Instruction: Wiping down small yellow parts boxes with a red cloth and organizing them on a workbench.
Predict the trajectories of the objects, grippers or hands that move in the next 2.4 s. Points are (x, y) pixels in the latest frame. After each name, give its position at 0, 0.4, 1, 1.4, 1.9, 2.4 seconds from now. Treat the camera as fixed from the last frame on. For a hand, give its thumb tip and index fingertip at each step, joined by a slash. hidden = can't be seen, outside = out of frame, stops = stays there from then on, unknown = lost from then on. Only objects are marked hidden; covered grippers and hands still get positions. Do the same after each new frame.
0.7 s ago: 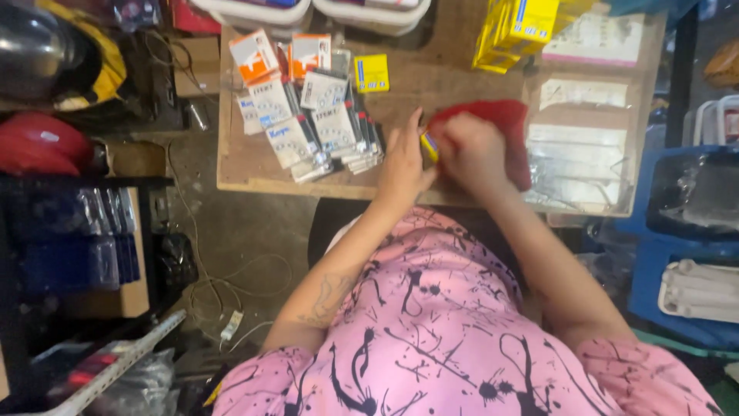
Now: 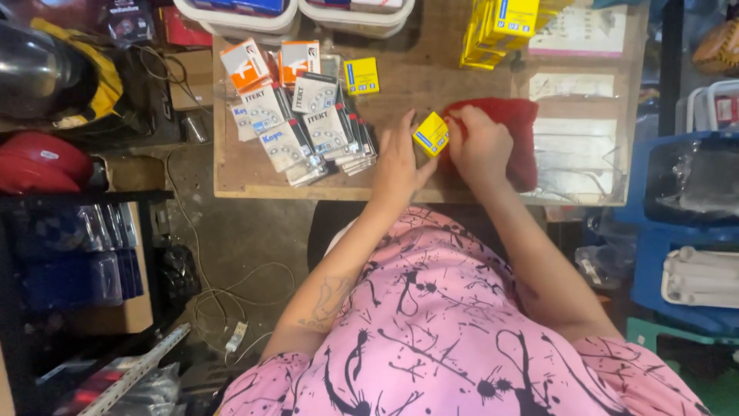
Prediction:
small yellow parts box: (431, 134) (433, 140) (427, 139) (431, 147) (440, 142) (466, 169)
red cloth: (502, 136) (506, 138) (469, 145) (463, 153) (496, 152) (485, 160)
left hand: (437, 160)/(412, 110) (437, 164)/(418, 115) (438, 173)/(412, 116) (438, 168)/(431, 124) (449, 158)/(431, 110) (475, 204)/(459, 139)
right hand: (445, 127)/(449, 121) (464, 144)/(468, 135) (434, 164)/(433, 152) (445, 169)/(448, 153) (520, 137)/(522, 129) (496, 159)/(505, 147)

